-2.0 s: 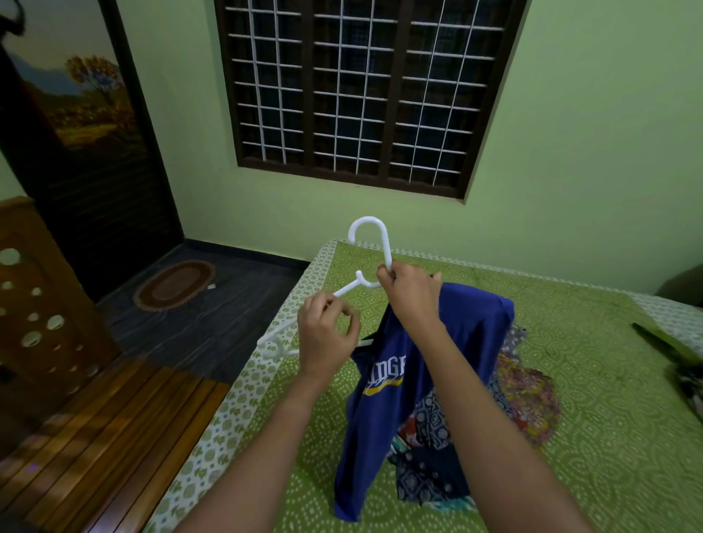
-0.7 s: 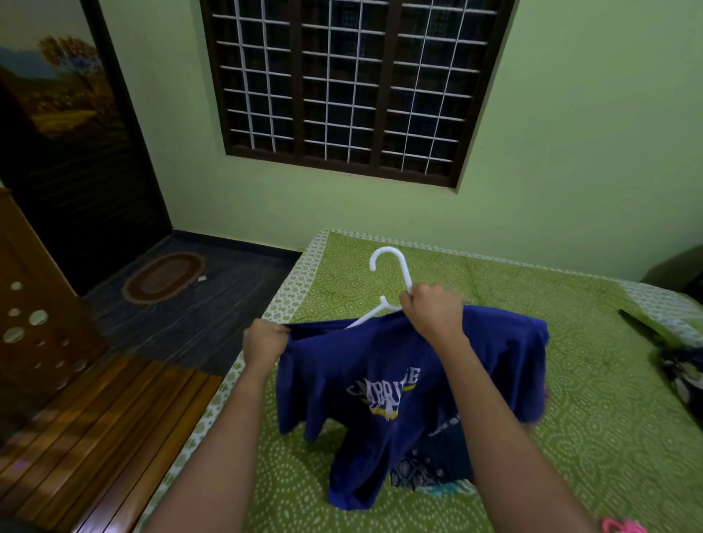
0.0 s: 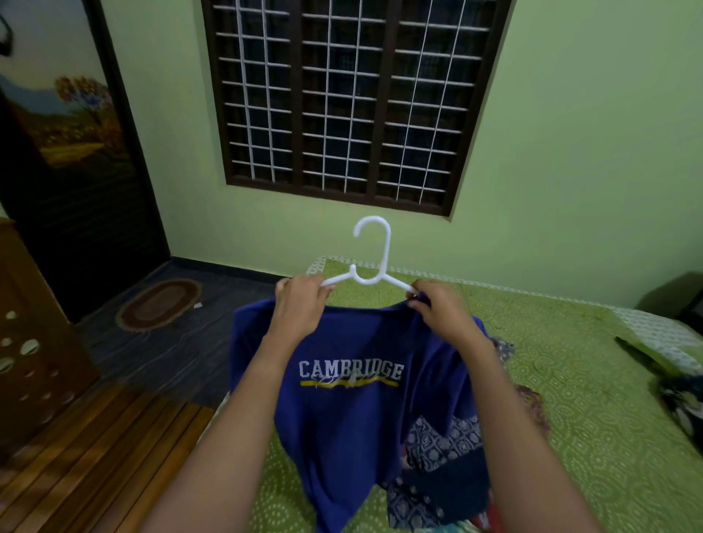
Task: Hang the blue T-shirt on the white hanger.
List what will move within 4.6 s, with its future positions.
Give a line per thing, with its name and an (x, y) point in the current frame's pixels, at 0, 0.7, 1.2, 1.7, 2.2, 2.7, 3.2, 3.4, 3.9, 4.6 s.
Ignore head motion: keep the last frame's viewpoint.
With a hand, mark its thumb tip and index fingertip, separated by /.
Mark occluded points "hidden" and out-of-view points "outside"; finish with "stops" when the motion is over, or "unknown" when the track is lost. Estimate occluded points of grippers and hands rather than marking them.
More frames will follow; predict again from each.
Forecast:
blue Cambridge T-shirt: (351, 390) (367, 374) (370, 395) (366, 425) outside hidden hidden hidden hidden outside
white plastic hanger: (373, 278) (405, 243) (384, 258) (366, 281) (378, 374) outside hidden hidden outside outside
left hand: (328, 276)/(320, 288) (313, 254)/(315, 246) (362, 260)/(360, 252) (348, 290)/(345, 290) (333, 522)/(334, 477) unknown
right hand: (417, 302)/(411, 294) (421, 230)/(416, 245) (401, 246)/(400, 262) (410, 293)/(426, 311) (460, 530)/(469, 492) unknown

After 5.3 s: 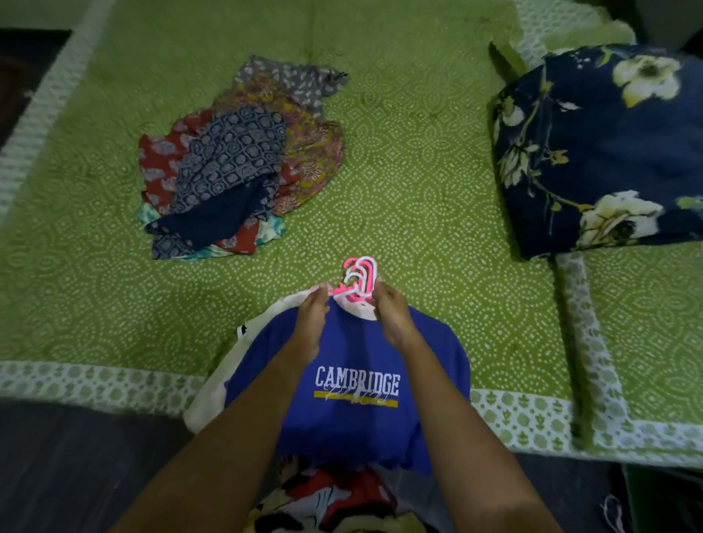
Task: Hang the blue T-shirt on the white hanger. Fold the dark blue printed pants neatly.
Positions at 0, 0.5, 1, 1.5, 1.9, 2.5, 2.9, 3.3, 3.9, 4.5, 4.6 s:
blue Cambridge T-shirt: (356, 387) (372, 363) (372, 363) (372, 363) (372, 363) (372, 363) (372, 363) (372, 363) hidden hidden hidden
dark blue printed pants: (225, 176) (225, 176) (225, 176) (225, 176) (225, 176) (227, 167) (217, 159) (167, 144) outside outside outside
left hand: (327, 288)/(327, 288) (254, 251)/(270, 255) (47, 206)/(88, 212) (52, 184)/(90, 194) (101, 164)/(127, 176) (180, 195)/(180, 196) (167, 181)/(170, 181) (113, 122)/(115, 120) outside outside outside
right hand: (372, 280)/(362, 287) (317, 248)/(315, 260) (146, 213)/(147, 226) (140, 194)/(142, 208) (161, 169)/(159, 183) (194, 191)/(189, 187) (186, 178)/(185, 177) (128, 141)/(96, 100) outside outside outside

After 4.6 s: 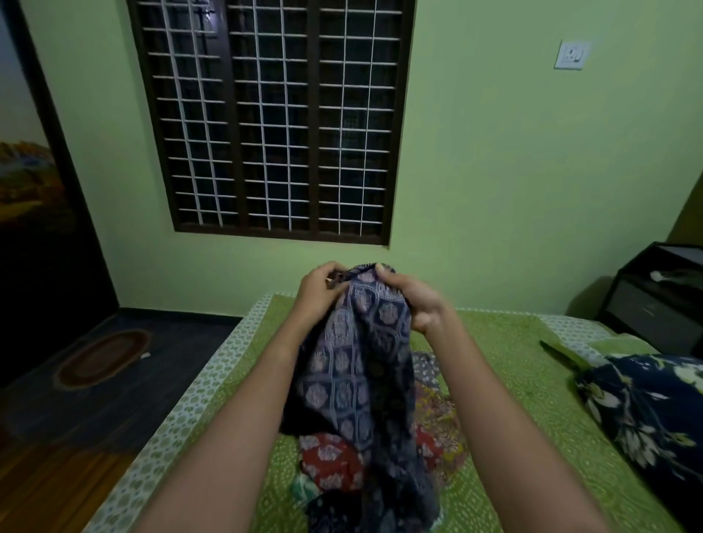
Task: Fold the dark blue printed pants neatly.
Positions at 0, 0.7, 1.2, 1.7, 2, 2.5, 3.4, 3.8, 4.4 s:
dark blue printed pants: (360, 374) (361, 351) (366, 352) (365, 393) (368, 397) (346, 405) (362, 399) (352, 411) (336, 399)
left hand: (346, 281)/(347, 280) (349, 320)/(352, 333) (306, 307)/(309, 304) (346, 354)/(329, 348) (299, 311)/(303, 320) (343, 329)/(345, 340) (318, 309)/(307, 317) (326, 303)/(336, 331) (331, 301)/(339, 311)
right hand: (370, 268)/(359, 285) (385, 250)/(373, 255) (401, 268)/(395, 272) (396, 285)/(399, 300) (403, 280)/(416, 303) (380, 309)/(373, 322) (399, 306)/(396, 313) (401, 322)/(397, 324) (377, 320)/(347, 355)

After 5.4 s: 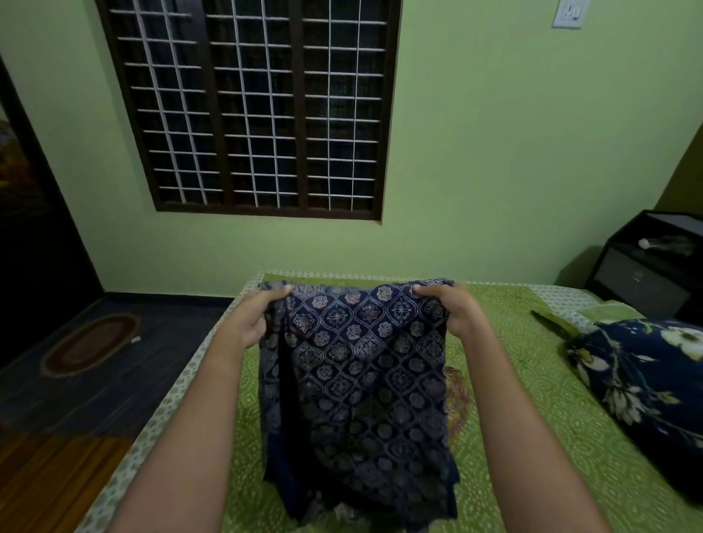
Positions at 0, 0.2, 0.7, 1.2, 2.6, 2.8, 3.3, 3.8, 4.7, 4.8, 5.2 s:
dark blue printed pants: (357, 396) (358, 389) (348, 397) (348, 413) (327, 419) (336, 409) (387, 393) (390, 386) (377, 380) (376, 381) (395, 396)
left hand: (300, 291)/(285, 300) (293, 296)/(269, 287) (276, 307)/(247, 296) (278, 327)/(268, 322) (290, 321)/(320, 321) (274, 321)/(300, 312) (338, 343)/(337, 318) (327, 303)/(326, 309) (305, 289)/(305, 290) (304, 299)/(303, 296) (329, 304)/(335, 298)
right hand: (402, 284)/(433, 286) (418, 296)/(456, 285) (415, 339)/(425, 318) (436, 318)/(454, 310) (386, 374)/(387, 342) (383, 307)/(397, 298) (384, 266)/(403, 253) (419, 251)/(436, 243) (405, 253)/(420, 246) (409, 254)/(424, 247) (403, 274)/(422, 262)

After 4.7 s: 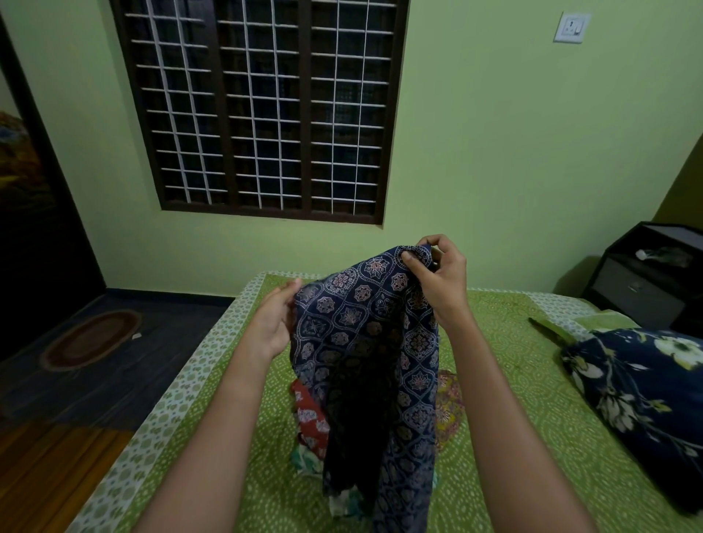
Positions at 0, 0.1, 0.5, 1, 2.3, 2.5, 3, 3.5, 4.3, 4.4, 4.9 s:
dark blue printed pants: (373, 374) (373, 374) (390, 386) (398, 383) (396, 371) (381, 377) (335, 366) (278, 412) outside outside (17, 479)
left hand: (308, 285)/(307, 287) (306, 296)/(305, 292) (330, 301)/(336, 295) (357, 341)/(365, 325) (349, 325)/(353, 307) (321, 296)/(325, 289) (289, 266)/(278, 260) (210, 313)/(202, 302) outside outside outside
right hand: (403, 254)/(417, 247) (407, 255)/(421, 248) (401, 272)/(419, 262) (413, 271)/(427, 260) (411, 262)/(422, 258) (421, 276)/(432, 270) (416, 272)/(419, 262) (355, 309)/(351, 308) (115, 379)/(142, 363) (97, 379)/(127, 364) (158, 328)/(172, 322)

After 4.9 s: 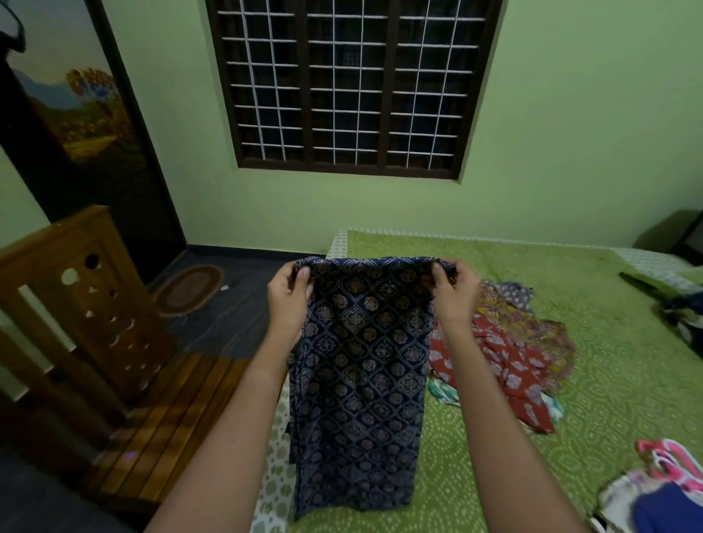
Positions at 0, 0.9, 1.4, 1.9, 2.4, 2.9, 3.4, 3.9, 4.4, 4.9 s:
dark blue printed pants: (360, 379) (376, 272) (364, 387) (362, 467) (360, 491) (361, 490) (366, 446) stops
left hand: (306, 269)/(312, 269) (335, 261)/(340, 258) (317, 422)/(321, 424) outside outside outside (329, 490)/(324, 483) outside/(346, 497) outside/(346, 499) outside/(352, 507)
right hand: (433, 267)/(436, 262) (425, 270)/(426, 268) (421, 444)/(420, 446) outside outside outside (410, 499)/(411, 499) (374, 524)/(375, 503) outside/(371, 521) outside/(374, 513)

